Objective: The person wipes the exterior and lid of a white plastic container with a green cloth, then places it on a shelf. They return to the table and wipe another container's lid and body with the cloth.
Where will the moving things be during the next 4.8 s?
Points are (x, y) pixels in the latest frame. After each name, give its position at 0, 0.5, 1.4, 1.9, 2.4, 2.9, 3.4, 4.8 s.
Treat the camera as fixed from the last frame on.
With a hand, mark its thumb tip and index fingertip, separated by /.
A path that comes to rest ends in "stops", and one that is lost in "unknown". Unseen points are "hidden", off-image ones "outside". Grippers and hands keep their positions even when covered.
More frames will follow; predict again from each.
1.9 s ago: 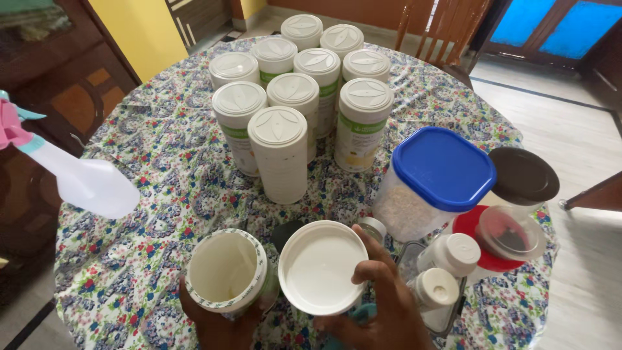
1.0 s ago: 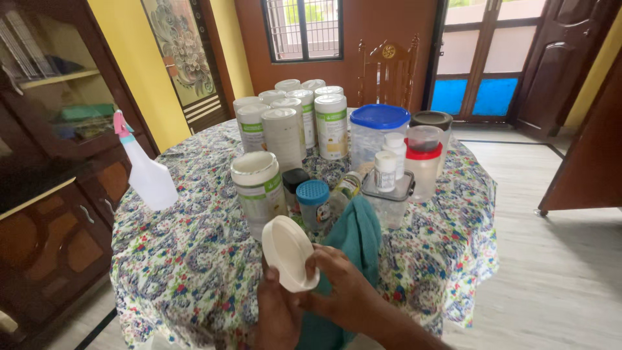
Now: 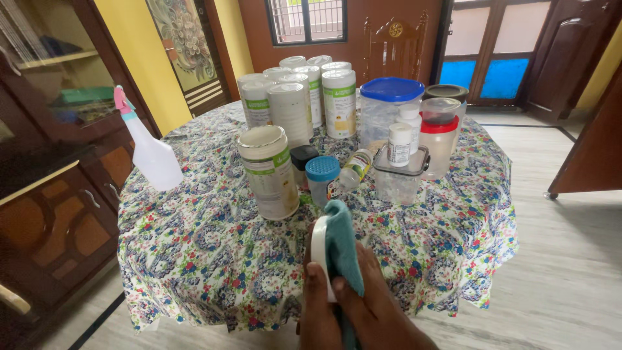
white round plastic lid: (321, 255) (323, 264) (331, 271) (341, 279) (329, 277) (365, 293) (355, 287) (373, 301)
teal green cloth: (343, 253) (340, 272) (345, 281) (354, 279) (334, 315) (382, 321) (359, 331) outside
left hand: (307, 260)/(320, 232) (298, 266)/(330, 246) (315, 275)/(322, 242) (325, 272)/(343, 248) (310, 282)/(319, 245) (351, 291)/(363, 251) (334, 276)/(347, 250) (360, 293)/(363, 261)
right hand: (340, 282)/(331, 248) (337, 313)/(336, 260) (355, 291)/(347, 266) (359, 302)/(354, 267) (344, 317)/(335, 296) (381, 272)/(384, 262) (355, 298)/(362, 286) (380, 274)/(385, 271)

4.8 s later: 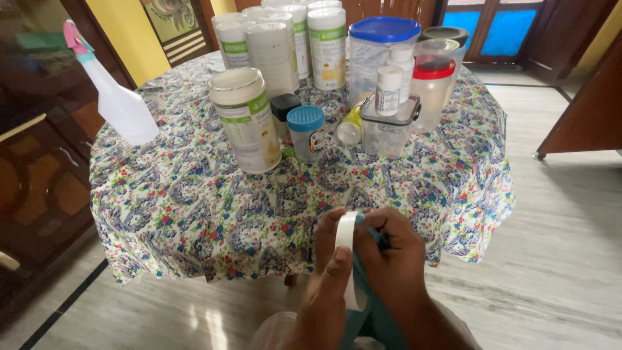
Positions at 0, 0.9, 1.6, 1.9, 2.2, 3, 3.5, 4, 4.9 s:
white round plastic lid: (348, 259) (352, 262) (340, 260) (335, 257) (336, 267) (322, 256) (301, 242) (339, 262) (321, 252)
teal green cloth: (369, 306) (372, 308) (361, 302) (365, 297) (366, 306) (347, 303) (327, 297) (365, 291) (334, 272)
left hand: (334, 250)/(340, 217) (342, 250)/(344, 217) (336, 257)/(337, 218) (329, 258)/(327, 215) (320, 248)/(335, 220) (313, 253)/(307, 215) (280, 233)/(265, 198) (324, 249)/(330, 211) (294, 241)/(310, 208)
right hand: (358, 231)/(363, 228) (359, 233)/(367, 232) (354, 240)/(360, 233) (349, 241)/(359, 239) (346, 254)/(348, 245) (337, 267)/(336, 259) (327, 300)/(315, 275) (354, 247)/(350, 230) (330, 281)/(324, 262)

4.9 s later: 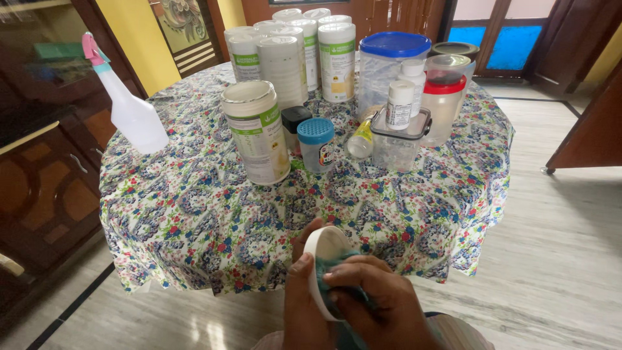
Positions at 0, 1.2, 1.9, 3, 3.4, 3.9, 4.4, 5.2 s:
white round plastic lid: (328, 268) (312, 274) (304, 272) (314, 272) (314, 269) (317, 255) (318, 268) (323, 265)
teal green cloth: (342, 290) (338, 301) (333, 301) (339, 331) (339, 332) (353, 322) (351, 331) (354, 335)
left hand: (302, 257)/(318, 223) (289, 279)/(292, 228) (282, 274)/(287, 229) (276, 248)/(299, 225) (289, 247)/(305, 226) (312, 254)/(306, 231) (299, 253)/(308, 233) (296, 251)/(315, 236)
right hand: (337, 300)/(332, 280) (343, 312)/(331, 282) (333, 301)/(324, 276) (345, 327)/(336, 302) (346, 316)/(338, 298) (355, 288)/(345, 272) (353, 309)/(342, 293) (364, 309)/(355, 299)

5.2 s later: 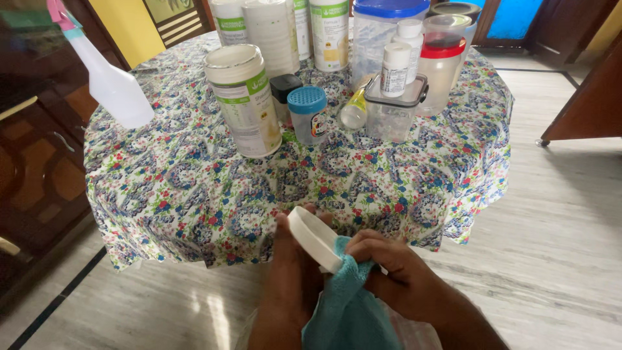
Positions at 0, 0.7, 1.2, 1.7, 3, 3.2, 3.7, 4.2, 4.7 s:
white round plastic lid: (316, 239) (327, 239) (320, 241) (323, 241) (331, 249) (330, 250) (331, 237) (332, 222) (329, 231)
teal green cloth: (348, 306) (358, 299) (349, 299) (347, 296) (357, 300) (349, 298) (338, 251) (340, 261) (370, 265)
left hand: (288, 225)/(308, 210) (310, 229)/(312, 209) (286, 225)/(308, 218) (300, 224)/(313, 220) (314, 230)/(322, 229) (298, 234)/(314, 240) (316, 244)/(347, 241) (285, 259)/(340, 230) (344, 269)/(365, 247)
right hand: (358, 281)/(348, 271) (366, 265)/(355, 255) (364, 271)/(355, 265) (357, 262)/(350, 258) (356, 265)/(346, 257) (370, 259)/(361, 253) (350, 265)/(351, 217) (345, 248)/(347, 210) (384, 217)/(366, 200)

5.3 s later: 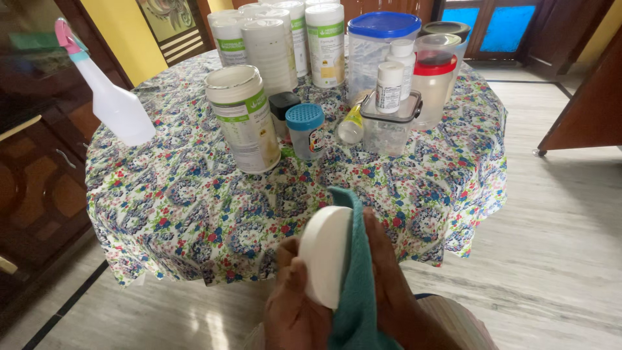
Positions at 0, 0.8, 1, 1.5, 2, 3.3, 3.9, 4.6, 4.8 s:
white round plastic lid: (326, 256) (332, 233) (305, 244) (298, 243) (320, 168) (336, 158) stops
white ShakeMate canister with green label: (244, 120) (244, 120) (244, 120) (244, 120) (244, 120) (275, 172) stops
teal green cloth: (358, 282) (371, 290) (325, 303) (320, 269) (345, 226) (357, 234) (309, 234) (313, 248) (321, 250)
left hand: (287, 269)/(310, 239) (296, 250)/(303, 227) (263, 250)/(282, 229) (284, 250)/(306, 245) (283, 223)/(268, 208) (251, 174)/(254, 166) (246, 190)/(253, 168) (254, 188)/(251, 169) (247, 186)/(251, 169)
right hand: (360, 264)/(360, 218) (365, 263)/(361, 244) (343, 286)/(335, 261) (328, 287)/(317, 262) (339, 180)/(338, 167) (362, 176)/(359, 173) (311, 202)/(316, 172) (317, 190)/(313, 172) (317, 190)/(313, 172)

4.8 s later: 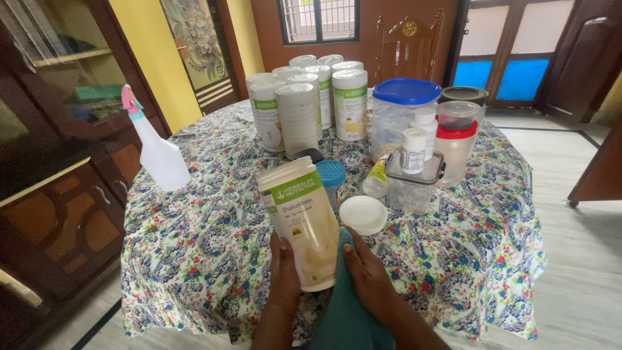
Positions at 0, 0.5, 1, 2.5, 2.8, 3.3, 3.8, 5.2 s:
white ShakeMate canister with green label: (301, 224) (299, 226) (292, 220) (300, 224) (303, 226) (344, 275) (334, 269) (341, 279)
teal green cloth: (348, 306) (348, 304) (325, 292) (325, 304) (329, 308) (406, 322) (360, 322) (361, 315)
left hand: (278, 240)/(280, 220) (280, 242)/(279, 223) (272, 237)/(283, 224) (278, 243)/(288, 229) (281, 242)/(287, 229) (323, 279)/(320, 264) (307, 279)/(332, 263) (323, 290)/(326, 274)
right hand: (344, 244)/(339, 225) (352, 241)/(341, 229) (304, 283)/(294, 258) (337, 252)/(337, 219) (344, 248)/(340, 227) (401, 266)/(370, 271) (365, 340)/(358, 291) (361, 336)/(358, 283)

